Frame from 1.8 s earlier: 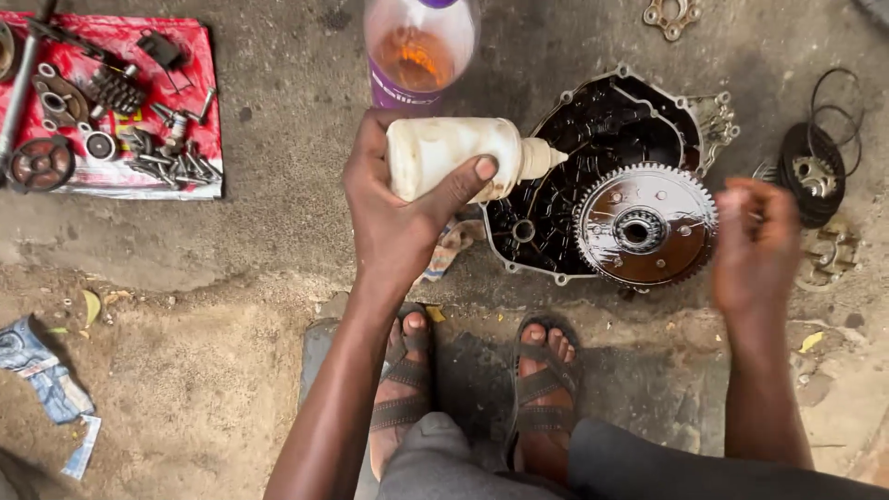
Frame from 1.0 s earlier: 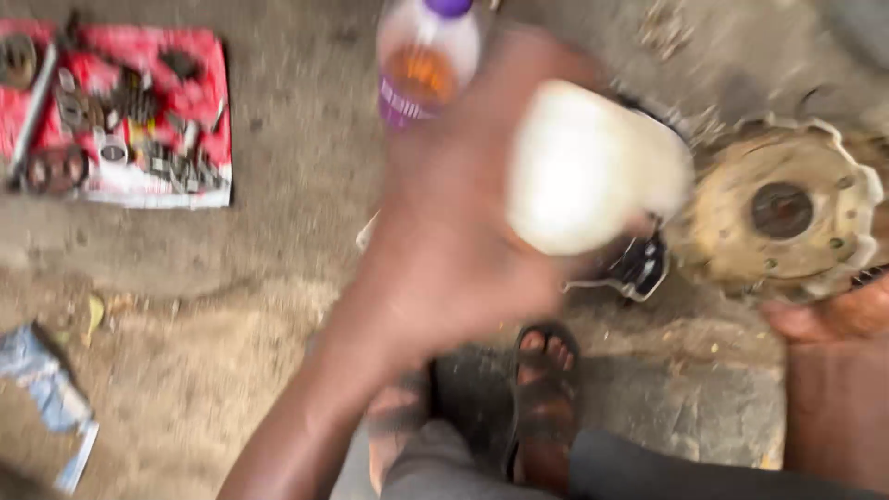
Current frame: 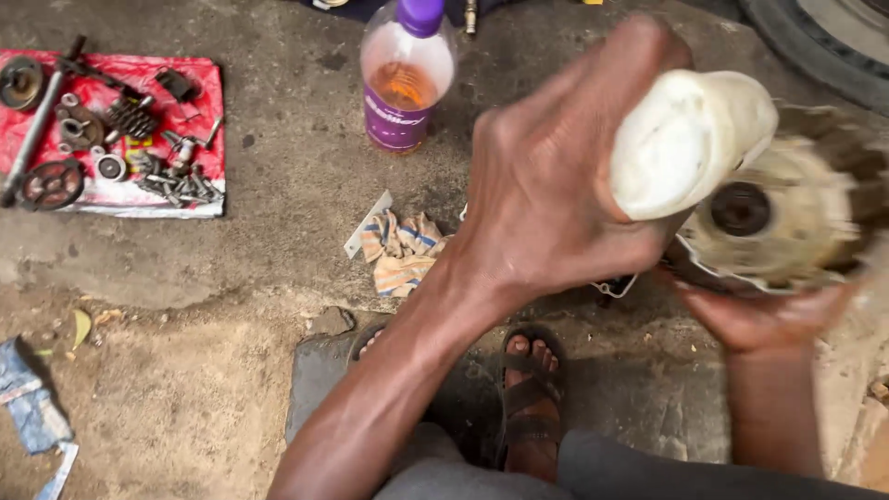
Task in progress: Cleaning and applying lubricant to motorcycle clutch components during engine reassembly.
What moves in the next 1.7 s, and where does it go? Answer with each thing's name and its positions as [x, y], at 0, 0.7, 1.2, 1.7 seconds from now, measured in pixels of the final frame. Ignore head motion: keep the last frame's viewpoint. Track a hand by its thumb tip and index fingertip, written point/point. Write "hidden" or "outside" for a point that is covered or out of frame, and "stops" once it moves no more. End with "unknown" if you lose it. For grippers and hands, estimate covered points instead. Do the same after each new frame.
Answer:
white plastic squeeze bottle: [690, 142] [842, 126] outside [879, 264]
metal clutch basket with ring gear: [771, 206] [856, 234] [870, 125] [882, 36]
left hand: [669, 181]/[689, 29] [741, 194]/[788, 29] [881, 254]/outside [746, 305]/[885, 84]
right hand: [867, 194]/[752, 150] [749, 192]/[751, 144] [864, 182]/[872, 127] [710, 161]/[719, 131]

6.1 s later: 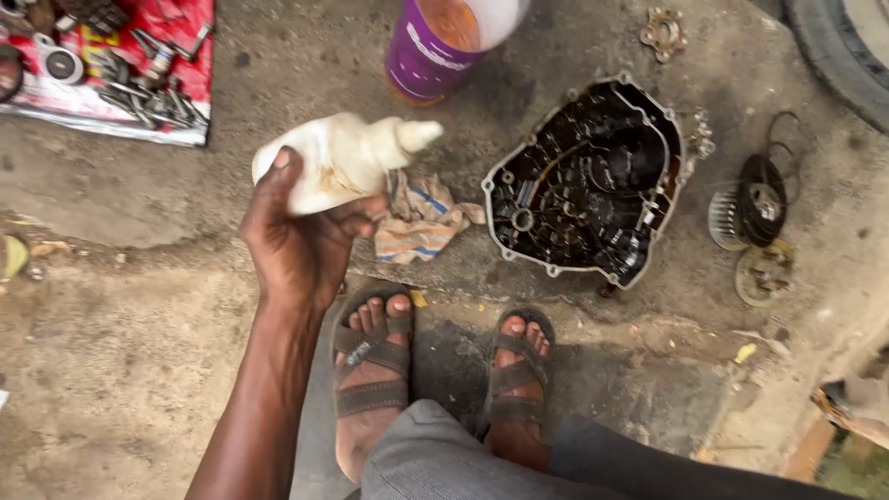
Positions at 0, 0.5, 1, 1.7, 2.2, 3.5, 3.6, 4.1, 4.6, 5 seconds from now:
white plastic squeeze bottle: hidden [375, 114] [403, 86] [447, 78] stops
metal clutch basket with ring gear: hidden hidden hidden [816, 203] [722, 239] [867, 221] [849, 220] [793, 195] [768, 240] [773, 207]
beige rag with blue stripes: [421, 219] [421, 219] [421, 219] [456, 214] [525, 192] [559, 200] [674, 119] [652, 236] [700, 263] [734, 241]
left hand: [291, 155]/[339, 132] [331, 159]/[292, 119] [356, 136]/[311, 99] [436, 253]/[436, 223] [505, 188]/[490, 161] [527, 171]/[518, 160] [630, 164]/[617, 125] [604, 259]/[604, 233] [681, 264]/[668, 237] [736, 236]/[706, 208]

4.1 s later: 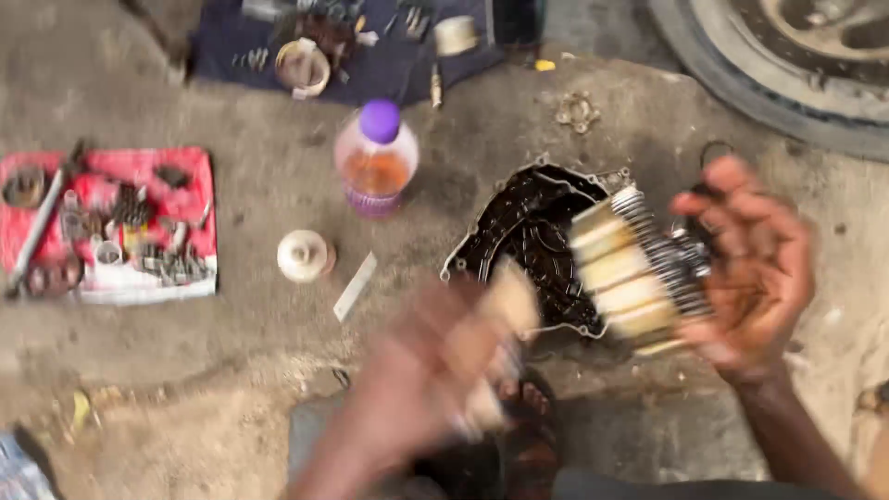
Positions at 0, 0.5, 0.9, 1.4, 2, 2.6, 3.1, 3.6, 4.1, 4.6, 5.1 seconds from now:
metal clutch basket with ring gear: [639, 271] [665, 297] [629, 282] [615, 274] [651, 277] [691, 279] [613, 261] [642, 283] [637, 285] [613, 311] [630, 311]
beige rag with blue stripes: [497, 340] [568, 344] [587, 323] [584, 293] [645, 300] [620, 321] [488, 290] [592, 267] [548, 294] [620, 232] [556, 242]
left hand: [510, 349]/[512, 325] [583, 337]/[578, 313] [613, 308]/[597, 284] [581, 335]/[572, 294] [626, 351]/[642, 291] [592, 362]/[600, 331] [480, 300]/[473, 276] [590, 312]/[610, 289] [581, 340]/[588, 326] [583, 248]/[580, 228] [546, 276]/[534, 259]
right hand: [662, 346]/[753, 216] [720, 332]/[719, 287] [644, 354]/[678, 303] [625, 340]/[646, 304] [684, 302]/[694, 278] [778, 303]/[764, 270] [721, 259]/[652, 214] [738, 279]/[678, 243] [733, 288]/[702, 261] [702, 287]/[667, 261] [716, 292]/[663, 262]

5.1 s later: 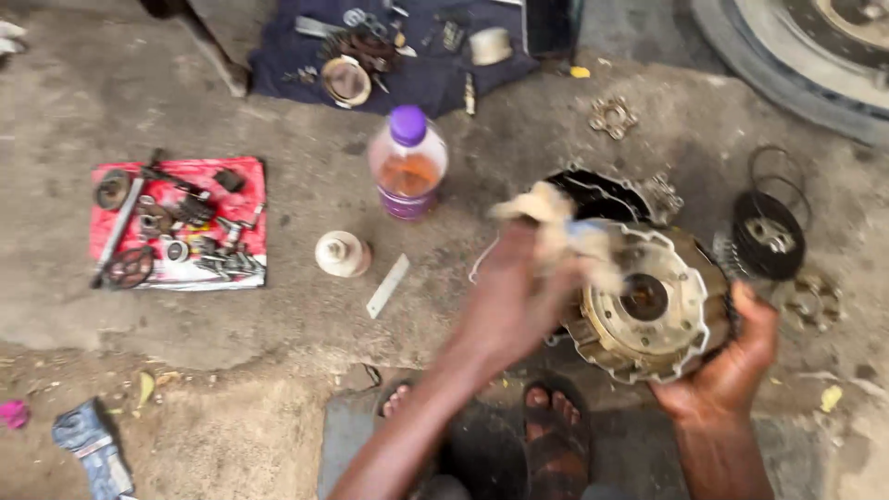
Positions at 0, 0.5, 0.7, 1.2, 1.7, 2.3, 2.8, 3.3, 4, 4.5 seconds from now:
metal clutch basket with ring gear: [649, 301] [647, 299] [644, 303] [646, 298] [648, 307] [654, 301] [647, 309] [616, 374] [542, 282] [98, 262]
beige rag with blue stripes: [563, 233] [431, 245] [571, 264] [576, 258] [574, 284] [530, 342] [588, 339] [608, 427] [541, 346] [146, 270]
left hand: [558, 267]/[547, 250] [441, 255]/[454, 235] [543, 290]/[561, 260] [552, 285]/[569, 245] [556, 317]/[577, 269] [530, 342]/[539, 311] [555, 369]/[581, 333] [596, 429]/[606, 373] [566, 383]/[530, 350] [185, 304]/[113, 232]
right hand: [740, 281]/[684, 249] [729, 297]/[692, 287] [726, 301]/[694, 280] [724, 311]/[692, 289] [731, 316]/[698, 279] [736, 325]/[694, 292] [738, 325]/[701, 281] [711, 316]/[644, 292] [618, 242]/[583, 233] [541, 278]/[521, 265]

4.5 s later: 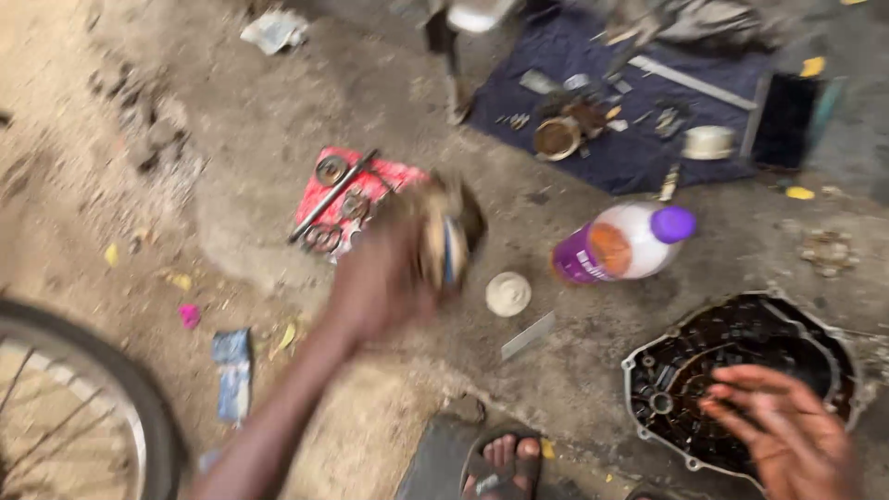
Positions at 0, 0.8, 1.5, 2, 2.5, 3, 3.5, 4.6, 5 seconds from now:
metal clutch basket with ring gear: [428, 233] [307, 213] [339, 208] stops
beige rag with blue stripes: [442, 247] [341, 234] [305, 237] [783, 252] [383, 235] hidden hidden hidden [287, 226]
left hand: [452, 283]/[437, 213] [352, 242]/[332, 231] [353, 241]/[351, 235] [824, 322]/[802, 294] [413, 261]/[412, 250] [351, 208]/[345, 198] [337, 229]/[330, 225] [327, 228]/[329, 225] [356, 229]/[351, 212]
right hand: [758, 403]/[734, 377] [752, 402]/[736, 381] [739, 401]/[720, 379] unknown

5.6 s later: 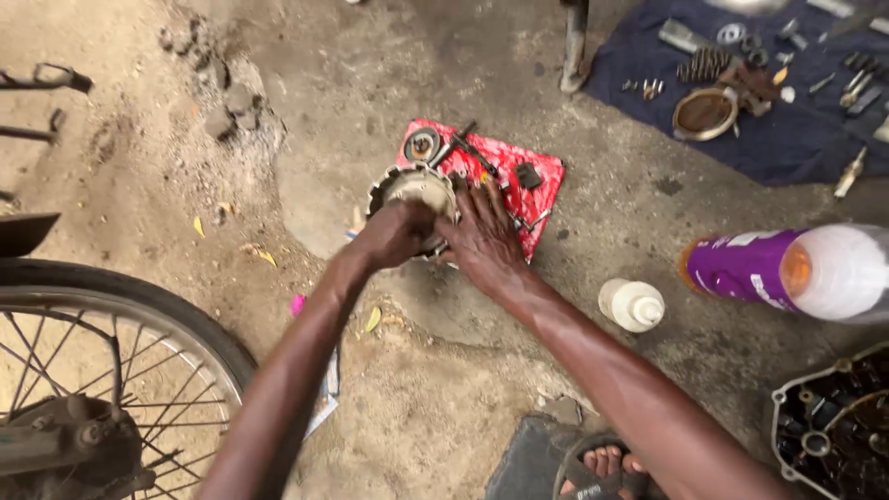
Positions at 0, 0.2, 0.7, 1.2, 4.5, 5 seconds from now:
beige rag with blue stripes: [357, 225] [347, 225] [320, 226] [286, 227] outside outside
left hand: [438, 229]/[430, 235] [434, 199]/[417, 201] [435, 228]/[413, 240] [232, 211]/[267, 200] outside outside
right hand: [440, 258]/[445, 223] [441, 258]/[444, 227] [441, 260]/[449, 227] [453, 243]/[448, 211] unknown

